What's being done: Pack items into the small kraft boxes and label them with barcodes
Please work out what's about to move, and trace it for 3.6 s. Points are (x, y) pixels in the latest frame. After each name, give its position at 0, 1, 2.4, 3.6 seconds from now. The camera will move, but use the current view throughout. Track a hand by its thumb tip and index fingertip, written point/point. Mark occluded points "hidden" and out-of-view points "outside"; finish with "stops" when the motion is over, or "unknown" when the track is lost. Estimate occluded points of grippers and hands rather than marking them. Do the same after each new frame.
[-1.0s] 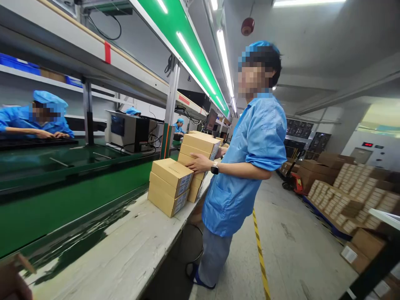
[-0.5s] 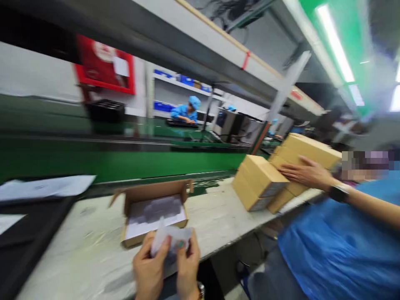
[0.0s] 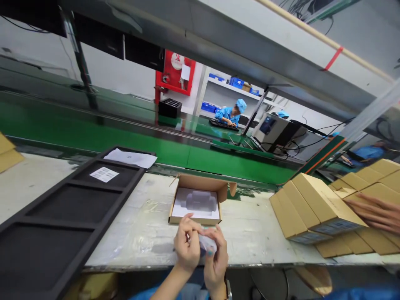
small kraft box: (197, 202) (202, 200) (199, 201) (202, 184)
dark device in translucent bag: (205, 243) (193, 206) (200, 205) hidden
left hand: (191, 227)/(191, 235) (186, 213)/(176, 200) (178, 185)/(178, 169) (185, 163)/(185, 166)
right hand: (206, 245)/(206, 231) (193, 196)/(187, 194) (226, 194)/(226, 181) (221, 171)/(223, 173)

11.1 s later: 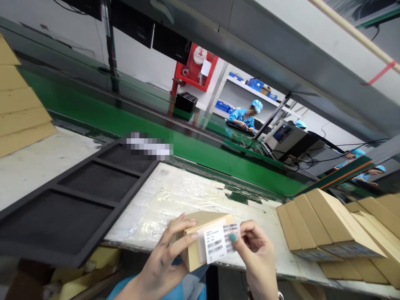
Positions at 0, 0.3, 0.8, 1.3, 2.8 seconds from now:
white barcode label: (222, 241) (215, 240) (214, 240) (214, 240) (212, 238)
right hand: (231, 232)/(235, 236) (222, 230)/(227, 238) (221, 228)/(225, 238) (220, 230)/(224, 237) (218, 230)/(222, 237)

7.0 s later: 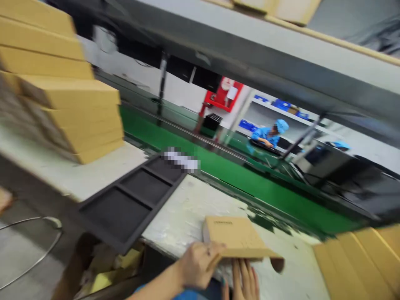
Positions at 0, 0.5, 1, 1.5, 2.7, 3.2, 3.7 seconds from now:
small kraft box: (236, 238) (239, 226) (235, 222) (234, 222) (239, 232) (239, 232) hidden
white plastic insert tray: hidden (232, 239) (235, 240) hidden (245, 233) (250, 235) (242, 244)
left hand: (218, 264)/(227, 252) (228, 192)/(226, 196) (223, 184)/(223, 189) (223, 185)/(224, 188) (207, 237)/(215, 234) (212, 242)/(219, 230) unknown
right hand: (222, 270)/(231, 253) (224, 260)/(224, 248) (234, 259)/(235, 258) unknown

